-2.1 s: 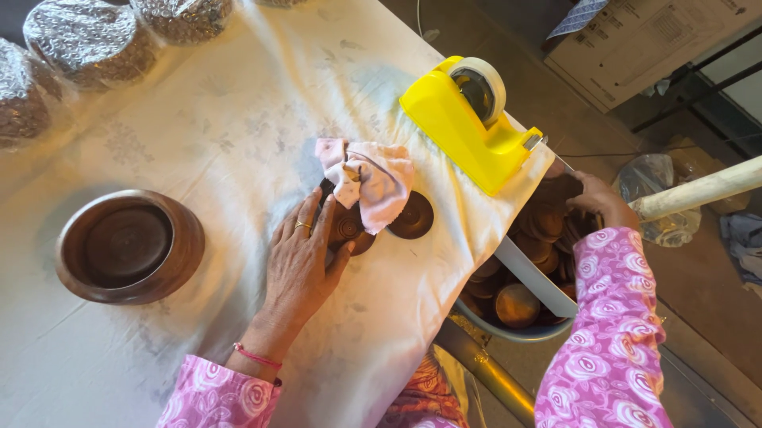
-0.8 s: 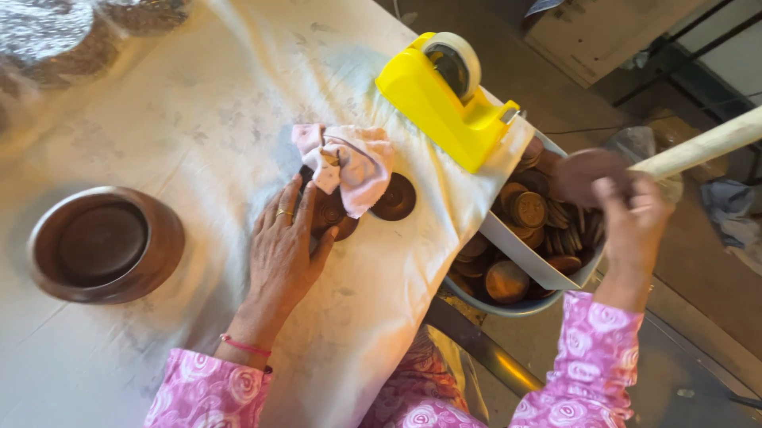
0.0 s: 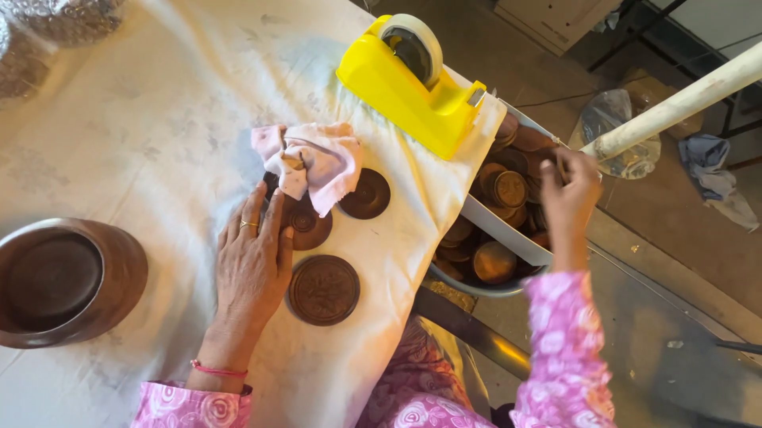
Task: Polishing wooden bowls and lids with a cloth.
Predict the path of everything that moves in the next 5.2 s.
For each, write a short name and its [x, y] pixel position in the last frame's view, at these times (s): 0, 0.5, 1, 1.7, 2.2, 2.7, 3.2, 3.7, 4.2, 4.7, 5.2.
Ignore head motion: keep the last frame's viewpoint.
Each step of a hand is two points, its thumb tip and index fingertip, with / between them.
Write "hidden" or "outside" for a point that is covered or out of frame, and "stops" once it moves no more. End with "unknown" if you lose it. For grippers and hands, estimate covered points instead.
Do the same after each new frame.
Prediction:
pink polishing cloth: [312, 160] [312, 160] [312, 160] [312, 160] [312, 160] [312, 160] [312, 160] [312, 160] [298, 151] outside [45, 307]
golden-brown wooden disc: hidden [579, 157] [568, 173] [551, 178] [413, 177] [547, 164] [519, 170] [112, 324] outside outside outside
left hand: [288, 230]/[275, 191] [288, 230]/[276, 190] [285, 231]/[274, 190] [287, 230]/[274, 190] [285, 231]/[271, 189] [288, 231]/[277, 189] [278, 227]/[260, 188] [74, 266]/[150, 217] outside/[11, 217] outside outside/[17, 227]
right hand: [532, 165]/[540, 156] [567, 159]/[588, 148] [559, 181]/[574, 160] [555, 181]/[561, 158] [425, 184]/[422, 156] [546, 162]/[556, 150] [539, 156]/[546, 145] [205, 295]/[155, 260] [302, 154]/[286, 129] [55, 330]/outside [110, 309]/[64, 313]

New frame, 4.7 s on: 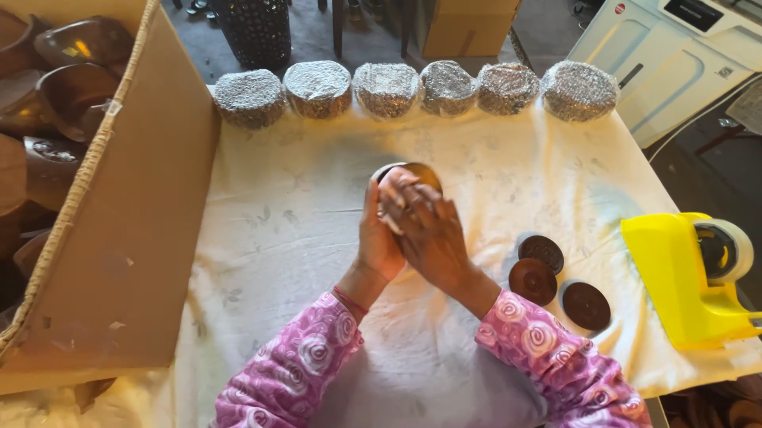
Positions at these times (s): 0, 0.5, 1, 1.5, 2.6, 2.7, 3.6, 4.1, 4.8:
pink polishing cloth: [398, 190] [416, 218] [465, 193] [412, 232] [582, 211] [592, 209] [509, 219] [489, 214] [435, 169]
dark carved wooden disc: [501, 336] [501, 336] [501, 336] [501, 336] [501, 336] [501, 336] [494, 321] [413, 189] [417, 195]
golden-brown wooden disc: [417, 184] [417, 174] [441, 197] [423, 178] [407, 193] [394, 191] stops
left hand: [367, 183]/[411, 171] [387, 178]/[412, 176] [428, 205]/[437, 209] [394, 181]/[427, 172] [398, 170]/[398, 149] [447, 212]/[444, 191] [486, 352]/[505, 282] [425, 192]/[428, 177] [396, 172]/[432, 161]
right hand: [397, 231]/[382, 202] [421, 242]/[413, 226] [462, 200]/[460, 174] [423, 225]/[422, 195] [591, 192]/[596, 183] [611, 191]/[614, 186] [538, 202]/[545, 180] [482, 243]/[476, 214] [430, 222]/[423, 186]

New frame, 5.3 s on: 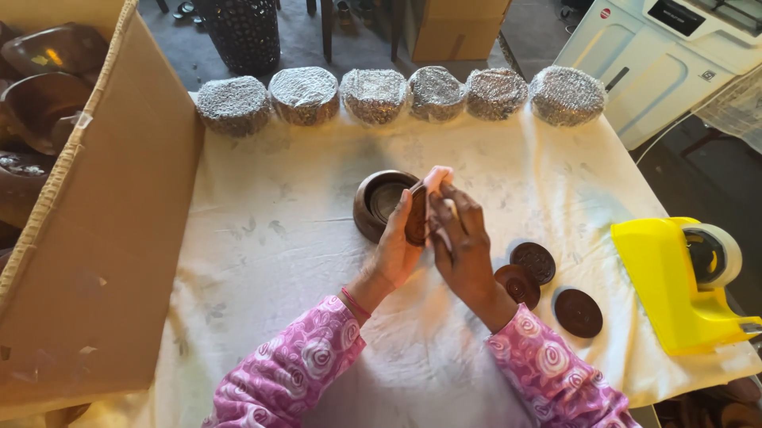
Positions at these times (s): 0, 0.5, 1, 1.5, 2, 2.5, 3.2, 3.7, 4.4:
pink polishing cloth: [437, 182] [441, 182] [451, 222] [427, 208] [488, 184] [512, 177] [610, 193] [608, 173] [516, 232]
dark carved wooden disc: [417, 214] [423, 223] [427, 217] [421, 207] [415, 197] [401, 201] [401, 201] [401, 201] hidden
left hand: [397, 188]/[435, 174] [404, 198]/[437, 186] [414, 200]/[408, 176] [416, 198]/[447, 189] [436, 207]/[418, 148] [402, 178]/[395, 144] [375, 198]/[371, 158] [390, 211]/[376, 162] [407, 236]/[402, 210]
right hand: [430, 237]/[424, 204] [437, 234]/[429, 201] [445, 233]/[452, 208] [436, 246]/[436, 208] [493, 194]/[496, 176] [511, 188]/[517, 174] [621, 192]/[629, 178] [604, 183]/[614, 176] [499, 256]/[506, 236]

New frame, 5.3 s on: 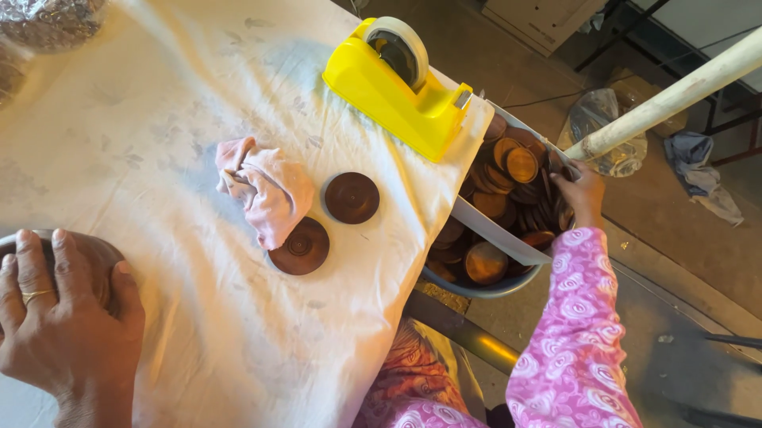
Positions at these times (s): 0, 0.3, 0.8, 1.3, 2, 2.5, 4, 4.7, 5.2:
pink polishing cloth: [264, 188] [264, 188] [264, 188] [264, 188] [264, 188] [264, 188] [201, 178] [25, 334] [11, 316]
plain dark wooden disc: [560, 166] [571, 168] [574, 167] [570, 204] [573, 196] [559, 192] hidden hidden hidden
brown engraved wooden disc: [538, 239] [538, 239] [538, 239] [538, 239] [538, 239] [539, 229] [17, 352] outside outside
left hand: [107, 291]/[66, 262] [107, 291]/[66, 267] [115, 277]/[67, 262] [107, 278]/[44, 256] [106, 277]/[45, 258] [104, 276]/[43, 255] outside/[53, 231] outside/[42, 236] outside/[14, 239]
right hand: [560, 170]/[575, 160] [568, 167]/[576, 161] [579, 160]/[577, 156] [550, 214]/[568, 196] [578, 194]/[580, 190] [545, 235]/[545, 220] [204, 219]/[183, 200] [86, 348]/[26, 341] [89, 352]/[23, 348]

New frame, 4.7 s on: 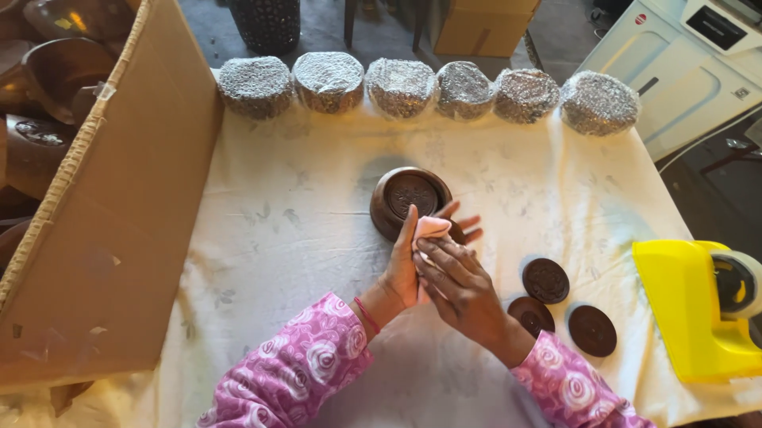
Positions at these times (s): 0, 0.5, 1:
pink polishing cloth: [430, 235] [437, 224] [463, 270]
left hand: [408, 205]/[457, 200] [414, 204]/[459, 194] [428, 205]/[444, 192]
right hand: [436, 264]/[430, 239] [435, 267]/[429, 241] [474, 239]/[463, 222]

